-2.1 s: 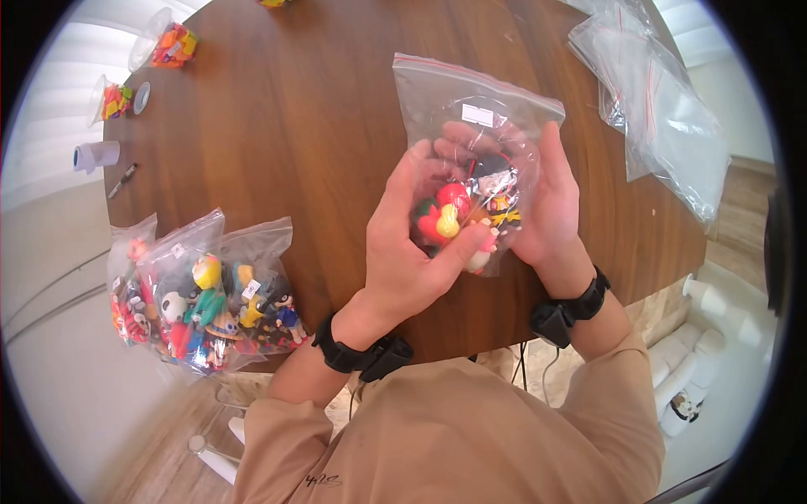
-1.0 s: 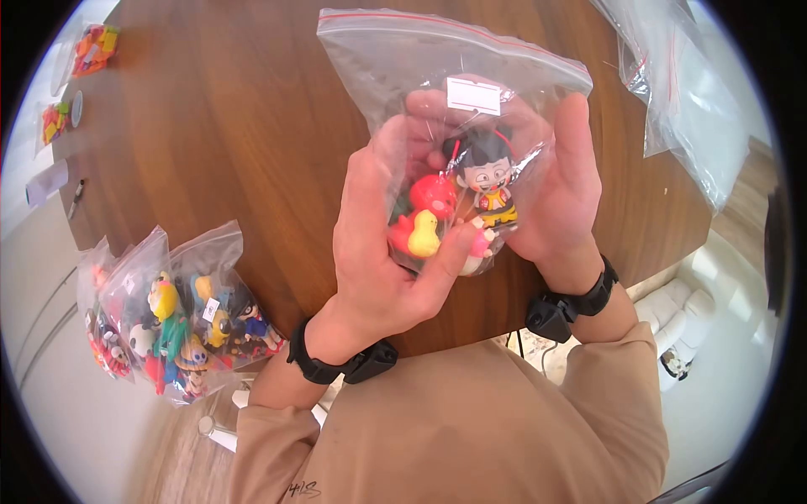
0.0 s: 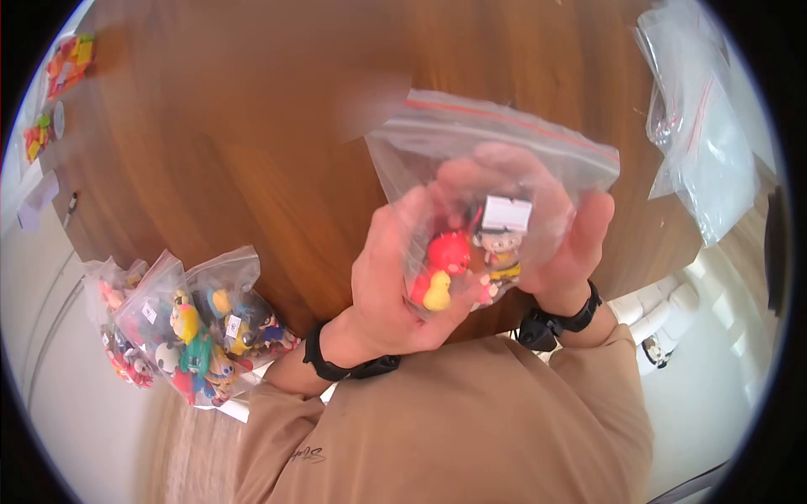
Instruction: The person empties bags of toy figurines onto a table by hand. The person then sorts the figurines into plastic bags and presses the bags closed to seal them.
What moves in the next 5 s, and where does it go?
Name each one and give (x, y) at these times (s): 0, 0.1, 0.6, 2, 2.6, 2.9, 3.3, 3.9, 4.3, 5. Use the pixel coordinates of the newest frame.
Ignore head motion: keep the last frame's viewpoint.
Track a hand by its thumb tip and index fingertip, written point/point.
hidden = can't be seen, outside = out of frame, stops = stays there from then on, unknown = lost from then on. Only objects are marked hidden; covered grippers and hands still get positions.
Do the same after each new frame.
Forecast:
clear zip bag for red, pink and orange figurines: (485, 202) (486, 196) (497, 203) (502, 271) (444, 266) (442, 271) (445, 295) (456, 310) (472, 320) (473, 317)
left hand: (478, 277)/(424, 189) (475, 274)/(427, 190) (478, 291)/(428, 199) (419, 369)/(458, 334) (402, 299)/(423, 240) (399, 296)/(422, 236) (400, 309)/(432, 262) (517, 320)/(480, 309) (513, 335)/(502, 312) (453, 368)/(436, 351)
right hand: (623, 201)/(467, 145) (634, 206)/(473, 150) (619, 192)/(483, 143) (650, 205)/(575, 138) (515, 214)/(496, 206) (518, 236)/(512, 243) (511, 270)/(508, 271) (502, 317)/(499, 309) (499, 317)/(490, 306) (547, 245)/(568, 236)

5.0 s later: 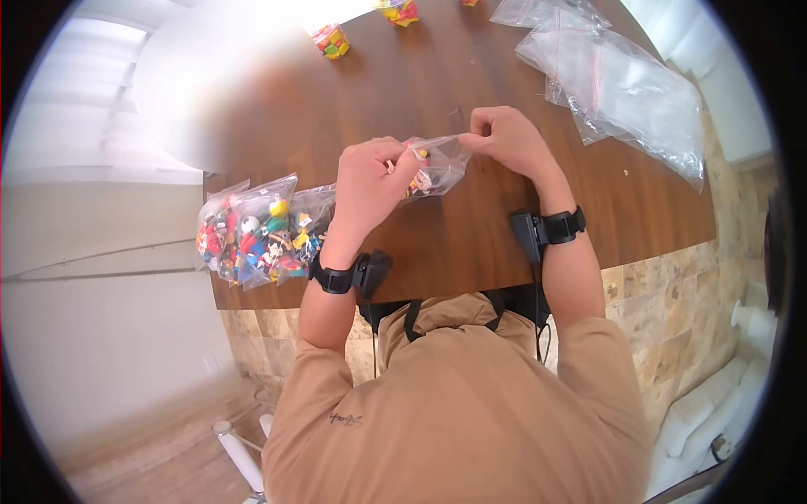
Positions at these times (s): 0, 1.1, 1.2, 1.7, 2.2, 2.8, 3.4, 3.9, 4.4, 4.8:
clear zip bag for red, pink and orange figurines: (429, 168) (445, 159) (440, 157) (373, 127) (366, 75) (368, 25) (587, 145) (594, 185) (575, 229) (580, 205)
left hand: (402, 151)/(402, 162) (420, 163)/(411, 167) (407, 157)/(404, 160) (351, 67)/(346, 74) (354, 19)/(340, 22) outside (557, 122)/(546, 98) (550, 153)/(540, 101) (548, 208)/(562, 172) (528, 161)/(533, 128)
right hand: (467, 139)/(487, 142) (467, 127)/(467, 130) (464, 126)/(464, 129) (457, 124)/(452, 120) (456, 129)/(451, 126) (447, 146)/(440, 138) (439, 178)/(436, 164) (662, 298)/(643, 255) (611, 205)/(616, 178) (633, 189)/(637, 157)

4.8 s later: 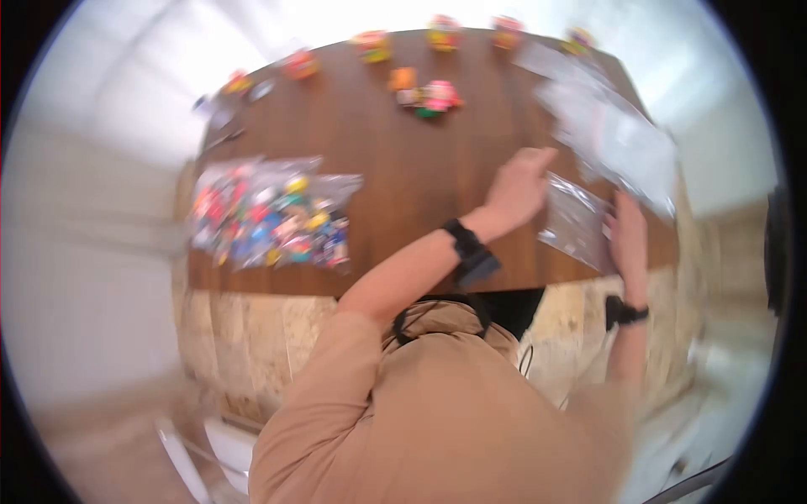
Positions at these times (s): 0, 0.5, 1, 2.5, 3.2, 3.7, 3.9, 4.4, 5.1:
clear zip bag for teal, yellow and white figurines: (280, 212) (280, 212) (317, 200) (403, 172) (402, 173) (402, 174) (400, 176) (404, 180) (408, 173)
left hand: (543, 179)/(551, 154) (277, 148)/(260, 140) (346, 153)/(342, 155) (422, 152)/(416, 155) (426, 158)/(418, 153) (417, 157)/(414, 150) (417, 154)/(415, 149) (412, 159)/(409, 160) (415, 134)/(412, 127)
right hand: (616, 215)/(621, 190) (503, 194)/(497, 161) (422, 169)/(413, 131) (429, 140)/(436, 153) (430, 145)/(432, 154) (429, 151)/(419, 150) (425, 160)/(417, 154) (426, 157)/(424, 163) (429, 156)/(426, 159)

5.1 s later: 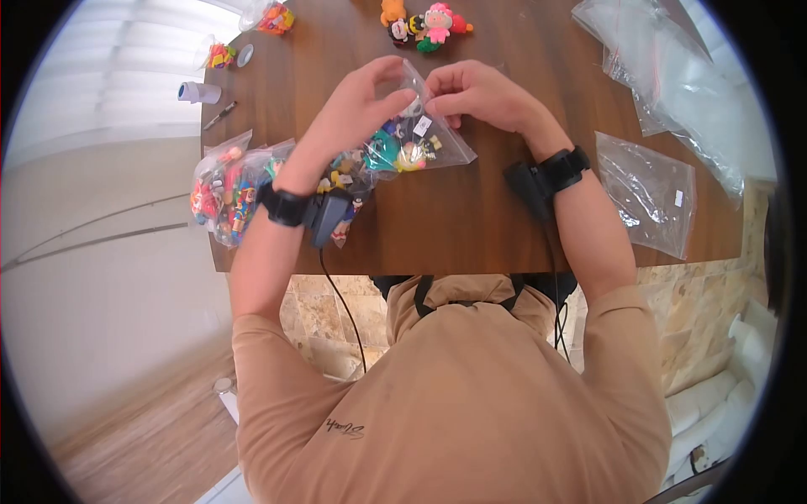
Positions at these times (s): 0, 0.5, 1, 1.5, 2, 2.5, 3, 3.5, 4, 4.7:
clear zip bag for teal, yellow and white figurines: (403, 134) (409, 131) (414, 130) (412, 136) (413, 140) (404, 126) (386, 113) (408, 130) (415, 109) (343, 45)
left hand: (404, 83)/(402, 72) (419, 78)/(414, 80) (428, 75)/(415, 71) (435, 99)/(433, 103) (437, 107)/(433, 109) (397, 81)/(396, 90) (387, 61)/(387, 44) (442, 96)/(450, 68) (356, 73)/(347, 68) (325, 40)/(310, 30)
right hand: (427, 108)/(426, 112) (450, 101)/(448, 107) (442, 100)/(451, 108) (443, 108)/(445, 116) (439, 96)/(445, 109) (455, 80)/(461, 83) (447, 75)/(447, 72) (432, 100)/(433, 87) (467, 54)/(473, 54) (449, 61)/(444, 63)

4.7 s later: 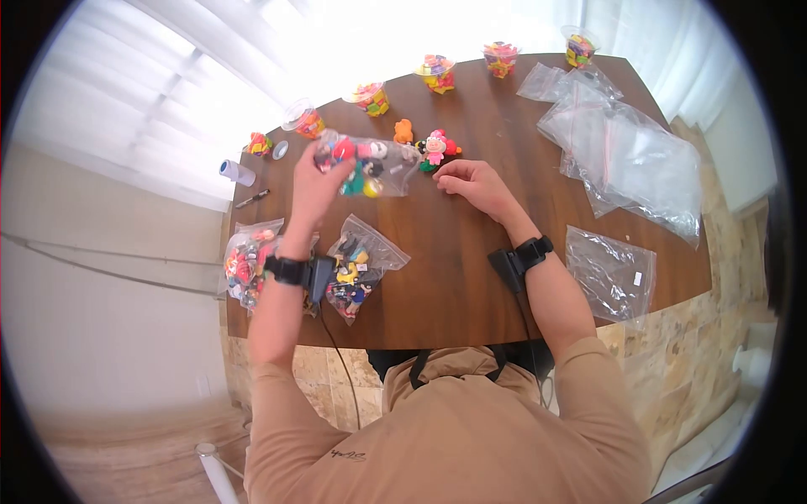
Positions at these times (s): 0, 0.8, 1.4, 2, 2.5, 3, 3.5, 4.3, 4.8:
clear zip bag for teal, yellow and white figurines: (368, 166) (381, 137) (405, 125) (632, 219) (591, 239) stops
clear zip bag for yellow, black and blue figurines: (358, 265) (358, 265) (358, 265) (358, 265) (358, 265) (353, 263) (399, 240) (372, 239) (372, 236)
left hand: (356, 160)/(345, 148) (376, 73)/(363, 86) (443, 59)/(425, 59) (604, 163)/(593, 148) (527, 225)/(538, 181) (363, 292)/(325, 248) (394, 270)/(371, 227) (416, 245)/(405, 250) (408, 241)/(404, 246)
right hand: (441, 180)/(438, 182) (441, 185)/(438, 186) (440, 189)/(436, 187) (438, 190)/(432, 184) (437, 193)/(433, 188) (438, 190)/(437, 188) (419, 220)/(421, 224) (415, 231)/(417, 238) (414, 229)/(418, 236)

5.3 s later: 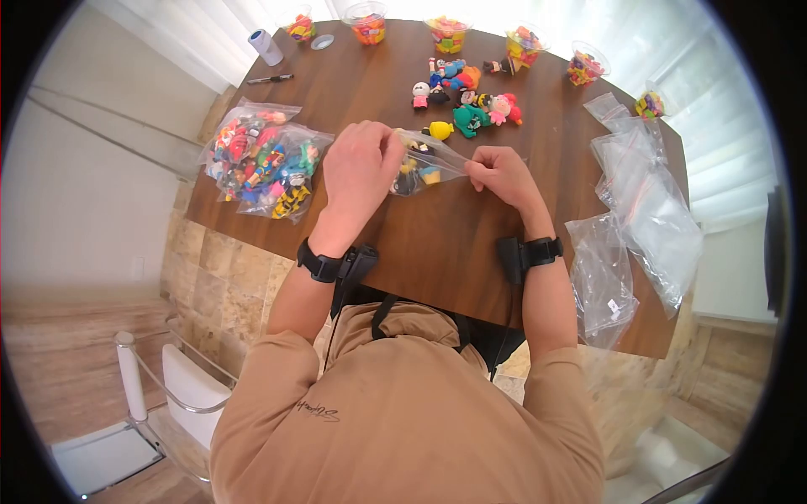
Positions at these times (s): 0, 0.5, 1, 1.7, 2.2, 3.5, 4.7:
clear zip bag for yellow, black and blue figurines: (419, 164) (415, 168) (423, 124) (481, 87) (461, 93) (613, 96) (598, 239)
left hand: (397, 138)/(390, 142) (397, 151)/(374, 145) (413, 102)/(386, 90) (505, 59)/(461, 16) (474, 54)/(455, 59) outside (255, 120)/(224, 110)
right hand: (466, 167)/(473, 177) (457, 176)/(446, 178) (470, 162)/(456, 159) stops

